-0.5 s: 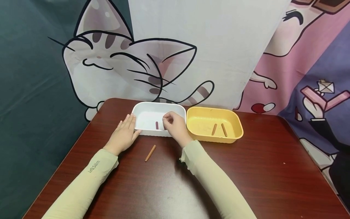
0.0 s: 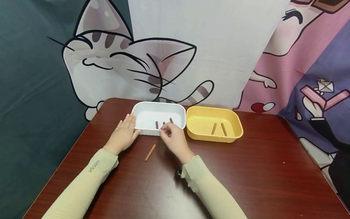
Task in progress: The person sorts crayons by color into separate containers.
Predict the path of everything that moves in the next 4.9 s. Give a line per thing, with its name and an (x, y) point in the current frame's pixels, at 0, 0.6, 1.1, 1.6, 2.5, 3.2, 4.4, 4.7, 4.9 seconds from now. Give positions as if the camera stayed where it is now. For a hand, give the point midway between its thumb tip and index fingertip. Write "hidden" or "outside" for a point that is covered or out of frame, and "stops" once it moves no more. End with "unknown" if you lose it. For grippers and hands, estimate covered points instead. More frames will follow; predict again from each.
orange crayon: (150, 152) (150, 152) (150, 154) (153, 155) (157, 146) (168, 138) (201, 120) (201, 120) (203, 122)
right hand: (160, 131) (156, 148) (153, 148) (154, 150) (156, 140) (168, 132) (201, 115) (202, 116) (204, 118)

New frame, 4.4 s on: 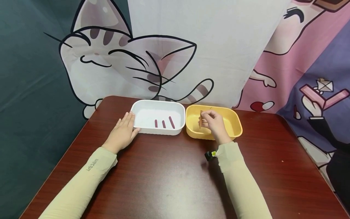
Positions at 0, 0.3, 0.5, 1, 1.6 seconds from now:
orange crayon: (201, 119) (201, 119) (203, 121) (204, 126) (198, 126)
right hand: (201, 114) (202, 115) (203, 117) (205, 124) (205, 122)

